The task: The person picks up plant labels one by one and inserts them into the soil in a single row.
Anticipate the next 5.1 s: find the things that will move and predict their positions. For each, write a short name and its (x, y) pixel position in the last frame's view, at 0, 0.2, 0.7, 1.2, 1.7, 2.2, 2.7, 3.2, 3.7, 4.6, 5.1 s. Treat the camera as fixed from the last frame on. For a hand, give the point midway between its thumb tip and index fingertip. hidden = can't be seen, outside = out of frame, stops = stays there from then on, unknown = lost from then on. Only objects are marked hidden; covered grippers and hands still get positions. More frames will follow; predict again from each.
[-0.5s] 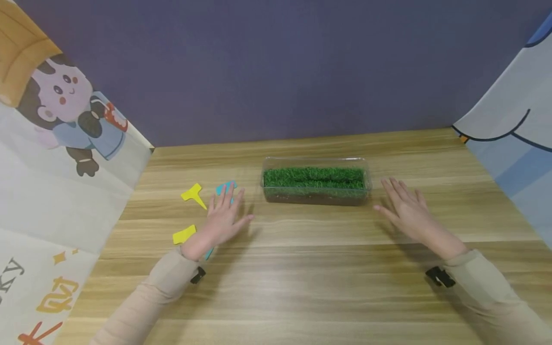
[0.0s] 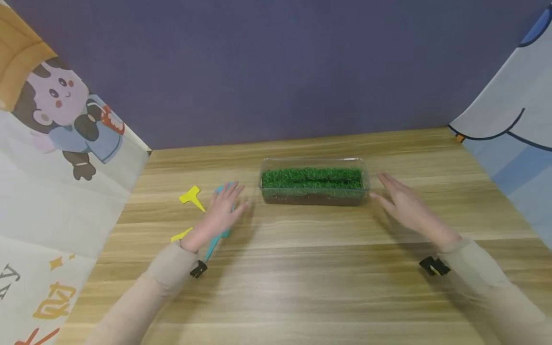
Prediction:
clear planter box with green grass: (312, 182) (312, 182) (312, 182) (312, 182) (313, 182) (310, 189) (307, 195) (307, 199) stops
left hand: (247, 194) (249, 185) (257, 173) (261, 173) (262, 176) (259, 186) (255, 194) (253, 199) (252, 204) (236, 192) (230, 188)
right hand: (379, 183) (379, 177) (373, 171) (371, 173) (371, 173) (369, 180) (368, 185) (367, 189) stops

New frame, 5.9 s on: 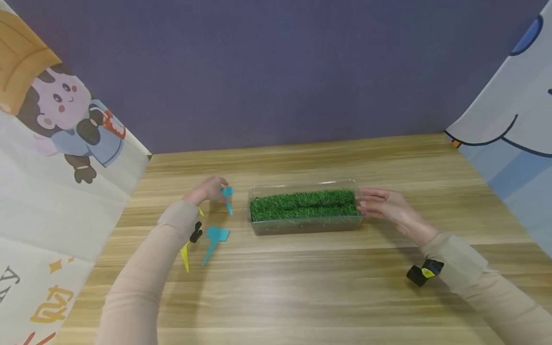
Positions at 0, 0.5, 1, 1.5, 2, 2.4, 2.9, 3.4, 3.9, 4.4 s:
blue T-shaped plant label: (226, 196) (226, 196) (226, 196) (225, 194) (224, 191) (236, 179) (238, 174) (246, 161) (260, 149) (256, 166)
left hand: (229, 194) (229, 196) (228, 196) (225, 195) (224, 186) (227, 179) (228, 173) (234, 162) (248, 152) (265, 154)

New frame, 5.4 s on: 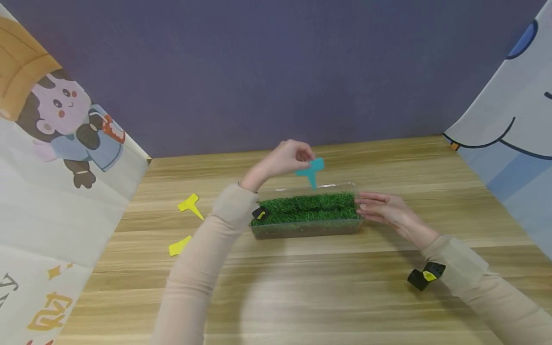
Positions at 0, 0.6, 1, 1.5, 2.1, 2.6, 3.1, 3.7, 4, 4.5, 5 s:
blue T-shaped plant label: (310, 170) (330, 181) (338, 188) (341, 193) (341, 197) (342, 198) stops
left hand: (317, 164) (338, 175) (346, 181) (348, 187) (348, 192) (348, 192) (349, 195) (345, 192) stops

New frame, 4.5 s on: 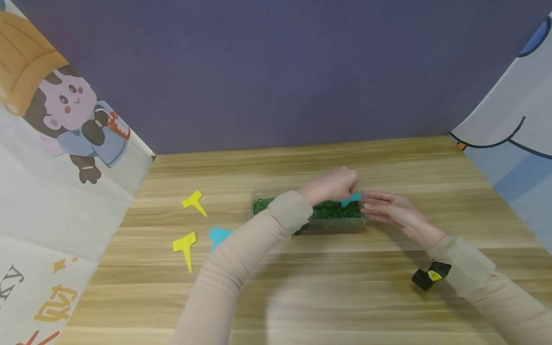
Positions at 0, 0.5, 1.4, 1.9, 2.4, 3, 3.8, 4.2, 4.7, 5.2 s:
left hand: (350, 190) (349, 191) (352, 195) (356, 196) (355, 196) (336, 194) (291, 186) (263, 184) (234, 190) (210, 193)

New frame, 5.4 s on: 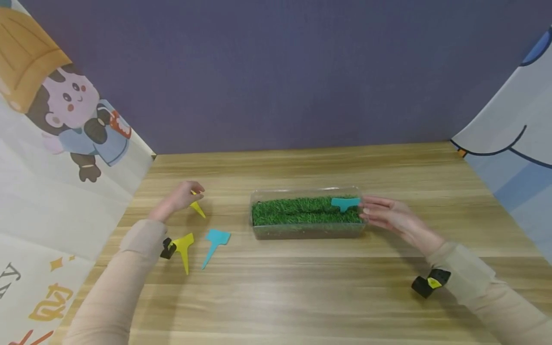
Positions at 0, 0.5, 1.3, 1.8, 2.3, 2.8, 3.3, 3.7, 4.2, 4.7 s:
yellow T-shaped plant label: (196, 205) (196, 205) (196, 205) (196, 205) (196, 205) (194, 197) (192, 198) (189, 195) (194, 193) (197, 189)
left hand: (203, 194) (193, 196) (195, 198) (195, 199) (196, 201) (195, 201) (194, 203) (192, 200) (191, 192) (196, 189)

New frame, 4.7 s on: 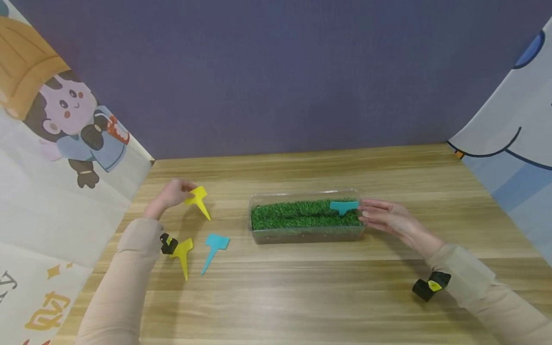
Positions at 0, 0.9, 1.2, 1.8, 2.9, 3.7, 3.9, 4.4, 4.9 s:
yellow T-shaped plant label: (198, 198) (217, 181) (226, 177) (253, 171) (288, 174) (309, 186) (312, 191) (315, 197) (314, 199)
left hand: (194, 193) (216, 175) (226, 170) (253, 164) (292, 167) (314, 181) (318, 186) (319, 193) (319, 195)

